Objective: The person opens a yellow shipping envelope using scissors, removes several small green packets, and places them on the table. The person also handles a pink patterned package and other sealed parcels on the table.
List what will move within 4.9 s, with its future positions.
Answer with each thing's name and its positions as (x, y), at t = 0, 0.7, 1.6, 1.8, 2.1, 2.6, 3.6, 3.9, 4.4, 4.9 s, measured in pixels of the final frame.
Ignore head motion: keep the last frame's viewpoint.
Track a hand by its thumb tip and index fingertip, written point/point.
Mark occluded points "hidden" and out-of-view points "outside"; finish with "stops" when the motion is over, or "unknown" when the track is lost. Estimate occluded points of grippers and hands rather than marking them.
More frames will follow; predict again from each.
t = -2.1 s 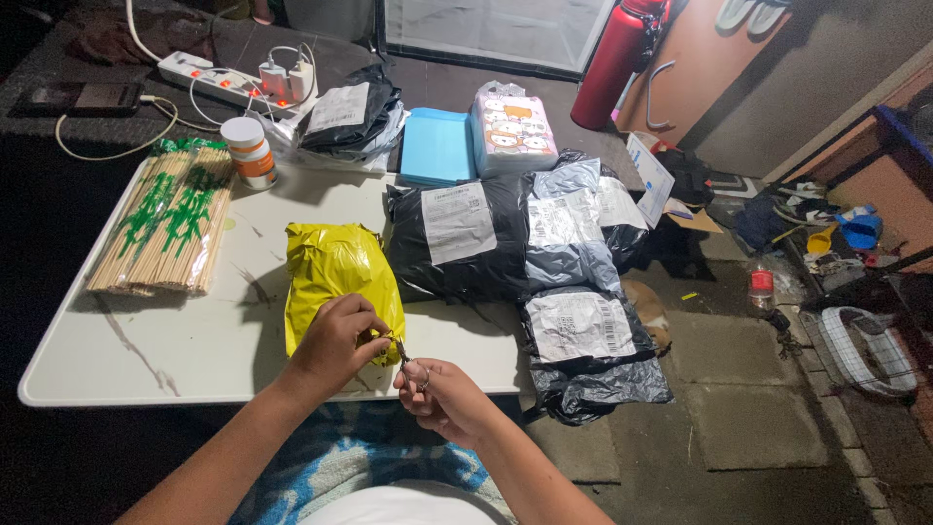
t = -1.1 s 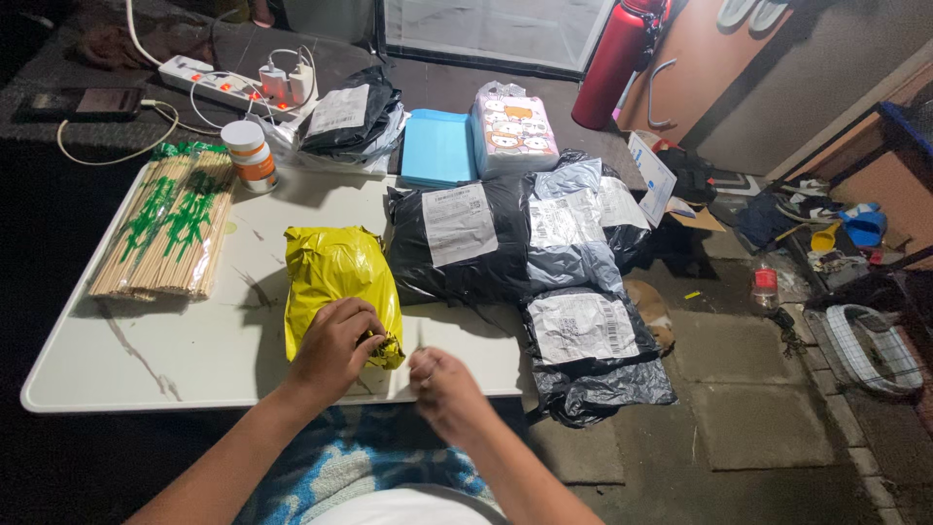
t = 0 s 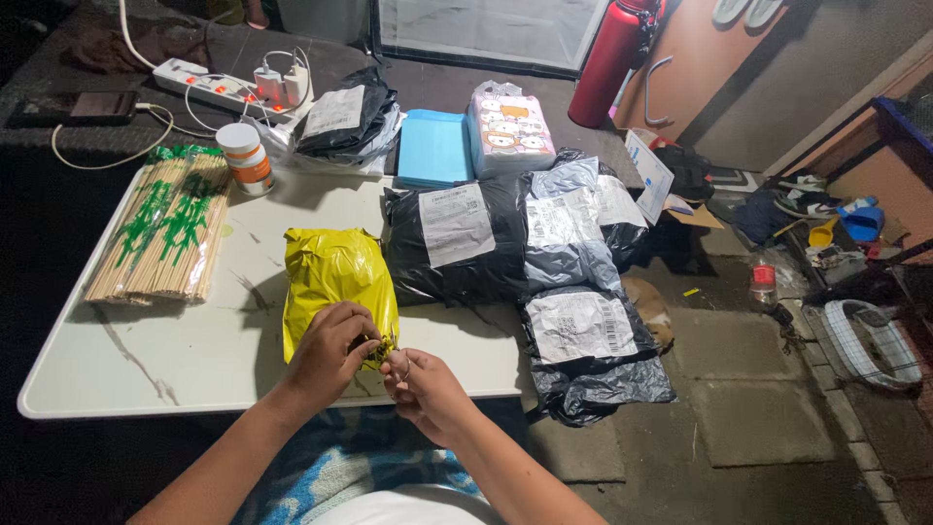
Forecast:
yellow plastic shipping envelope: (340, 295) (341, 294) (354, 305) (356, 309) (357, 311) (361, 312) (358, 315) (358, 315) (365, 322) (364, 320)
small metal scissors: (399, 367) (399, 372) (411, 351) (426, 343) (417, 354) (416, 356) (454, 319) (417, 314) (419, 297) (441, 342)
left hand: (375, 346)/(371, 335) (384, 342)/(367, 318) (382, 316)/(375, 314) (383, 317)/(371, 319) (390, 331)/(380, 329) (393, 333)/(384, 331) (377, 333)/(367, 332) (379, 336)/(369, 336) (409, 334)/(377, 321) (400, 333)/(385, 334)
right hand: (392, 354)/(392, 370) (391, 359)/(391, 371) (414, 353)/(405, 367) (429, 348)/(421, 365) (418, 351)/(414, 377) (419, 349)/(414, 375) (438, 340)/(442, 340) (408, 338)/(417, 304) (424, 326)/(427, 294) (435, 355)/(432, 351)

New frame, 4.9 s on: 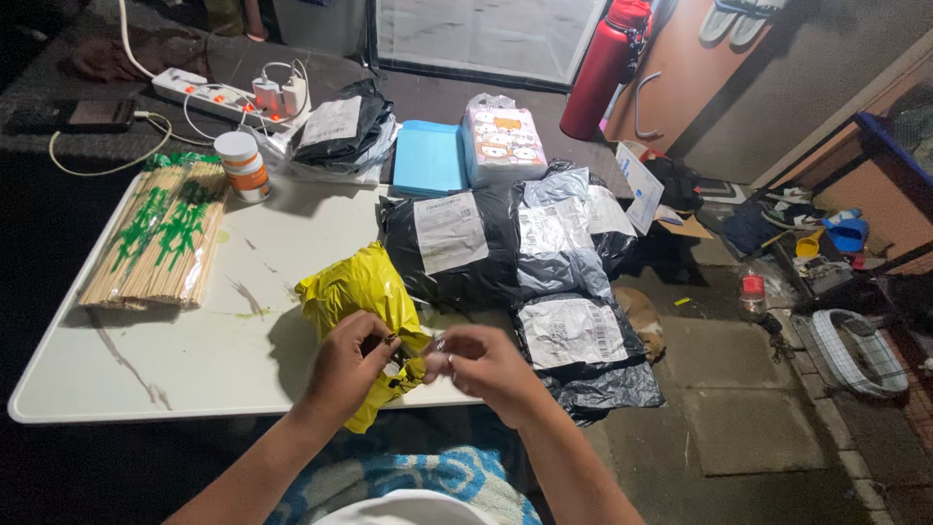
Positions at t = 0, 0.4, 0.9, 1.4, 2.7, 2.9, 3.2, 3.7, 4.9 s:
small metal scissors: (439, 350) (418, 357) (420, 351) (422, 354) (423, 354) (425, 352) (425, 350) (419, 353) (411, 349)
left hand: (397, 342)/(383, 342) (397, 349)/(386, 345) (400, 349)/(387, 343) (400, 342)/(389, 341) (402, 342)/(393, 338) (406, 347)/(396, 342) (405, 351)/(393, 345) (394, 360)/(383, 358) (394, 370)/(382, 366)
right hand: (433, 363)/(429, 359) (413, 361)/(418, 381) (410, 355)/(420, 373) (419, 353)/(423, 375) (413, 349)/(418, 365) (414, 345)/(420, 363) (415, 342)/(419, 359) (411, 357)/(419, 370) (405, 347)/(408, 367)

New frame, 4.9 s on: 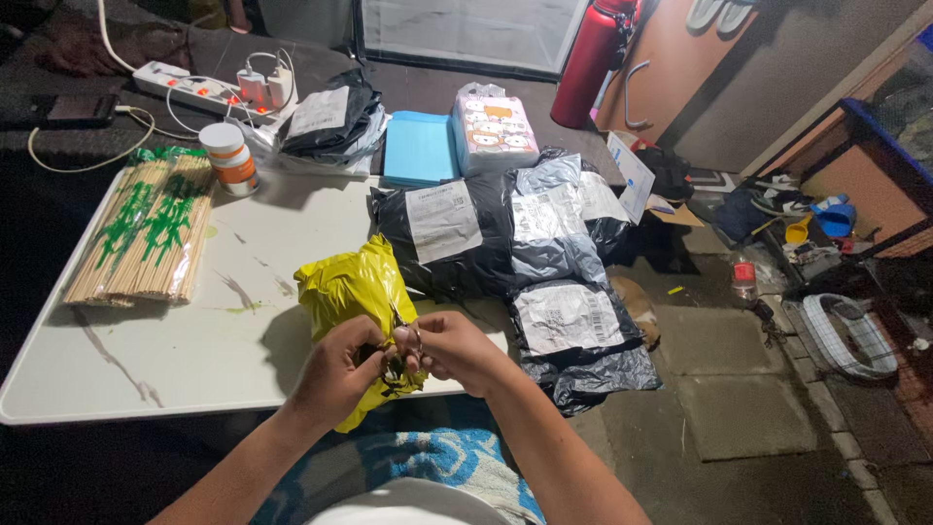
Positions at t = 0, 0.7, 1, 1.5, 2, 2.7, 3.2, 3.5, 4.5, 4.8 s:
yellow plastic shipping envelope: (360, 327) (367, 331) (366, 333) (359, 343) (361, 342) (359, 345) (357, 349) (359, 347) stops
small metal scissors: (405, 334) (431, 296) (414, 305) (402, 291) (414, 285) (395, 325) (391, 317) (395, 318) (403, 305) (402, 302)
left hand: (388, 355)/(377, 351) (377, 353)/(361, 356) (371, 353)/(359, 352) (367, 302)/(344, 283) (352, 300)/(340, 292) (359, 302)/(348, 299) (363, 311)/(355, 305) (359, 310)/(350, 308) (371, 315)/(359, 312) (369, 320)/(361, 316)
right hand: (399, 331)/(403, 352) (424, 297)/(429, 313) (399, 329)/(420, 293) (399, 313)/(404, 292) (411, 308)/(416, 288) (377, 323)/(384, 342) (375, 322)/(380, 328) (380, 327)/(391, 335) (384, 306)/(391, 323) (389, 298)/(395, 319)

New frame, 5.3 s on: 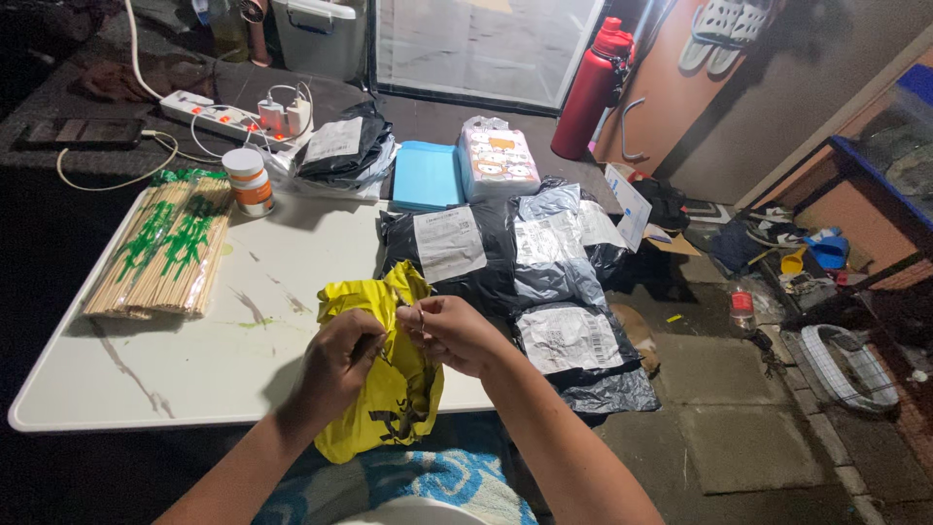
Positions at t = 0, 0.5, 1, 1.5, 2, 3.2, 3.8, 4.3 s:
yellow plastic shipping envelope: (378, 360) (379, 361) (370, 359) (372, 329) (349, 360) (347, 322) stops
small metal scissors: (415, 309) (414, 304) (414, 302) (439, 309) (425, 336) (391, 361) (376, 358) (381, 345)
left hand: (383, 341)/(378, 338) (363, 317)/(357, 317) (371, 319)/(380, 271) (341, 314)/(314, 288) (349, 354)/(319, 318) (359, 339)/(330, 315) (346, 329)/(337, 327) (346, 331)/(338, 329)
right hand: (403, 309)/(409, 327) (395, 326)/(413, 303) (401, 315)/(403, 289) (432, 317)/(439, 291) (399, 345)/(415, 314) (371, 373)/(397, 360) (365, 361)/(375, 371) (371, 347)/(382, 356)

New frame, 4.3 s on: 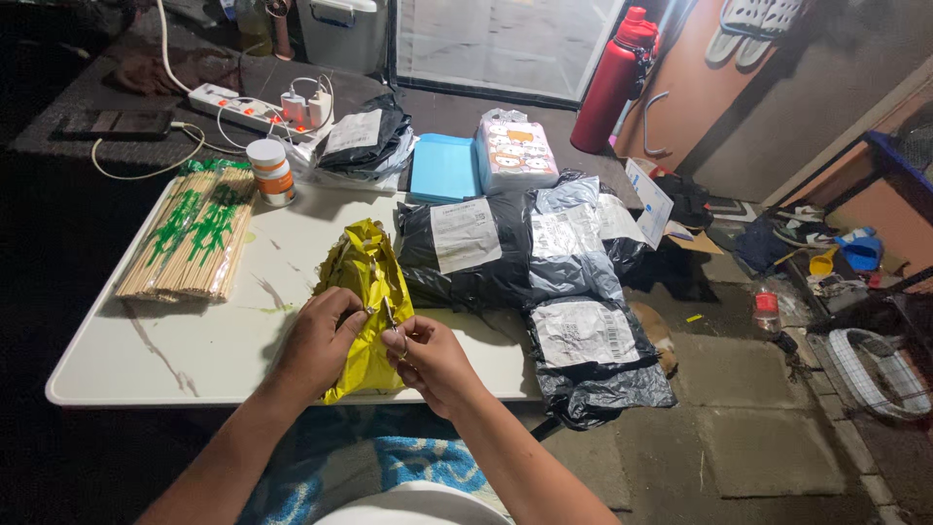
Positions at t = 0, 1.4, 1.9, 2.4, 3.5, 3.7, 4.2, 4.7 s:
small metal scissors: (397, 330) (390, 320) (395, 320) (394, 313) (400, 295) (398, 296) (390, 291) (398, 279)
left hand: (362, 315)/(355, 313) (369, 304)/(360, 294) (370, 307)/(361, 297) (373, 306)/(364, 298) (370, 302)/(343, 265) (373, 283)/(356, 256) (370, 273)/(365, 256) (359, 272)/(351, 266)
right hand: (386, 331)/(397, 340) (384, 310)/(390, 325) (386, 311)/(390, 325) (387, 304)/(394, 320) (395, 290)/(403, 302) (392, 291)/(399, 303) (383, 282)/(390, 299) (390, 274)/(397, 289)

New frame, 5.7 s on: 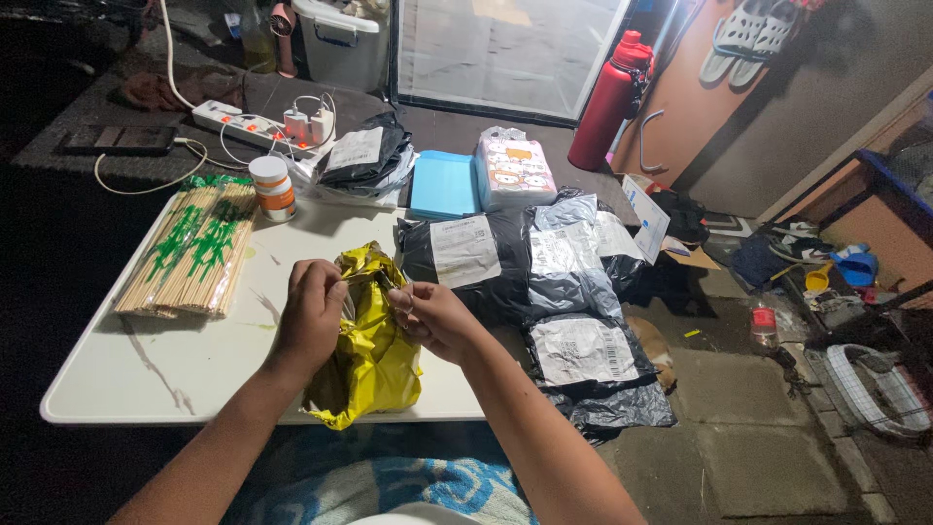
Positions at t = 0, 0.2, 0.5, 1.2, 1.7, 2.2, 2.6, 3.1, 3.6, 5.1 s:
small metal scissors: (404, 293) (407, 295) (391, 296) (392, 272) (399, 285) (418, 297) (425, 349) (424, 331) (433, 338) (428, 388)
left hand: (341, 285)/(337, 280) (344, 282)/(334, 274) (375, 291)/(355, 247) (362, 266)/(352, 262) (357, 264)/(347, 261) (348, 305)/(349, 274) (363, 353)/(343, 330) (363, 354)/(346, 347) (335, 364)/(342, 313) (387, 390)/(372, 339)
right hand: (393, 291)/(401, 304) (400, 289)/(405, 305) (393, 284)/(390, 305) (392, 261)/(395, 296) (398, 268)/(403, 284) (409, 296)/(422, 300) (399, 359)/(421, 349) (408, 353)/(422, 322) (420, 354)/(429, 326) (417, 394)/(430, 397)

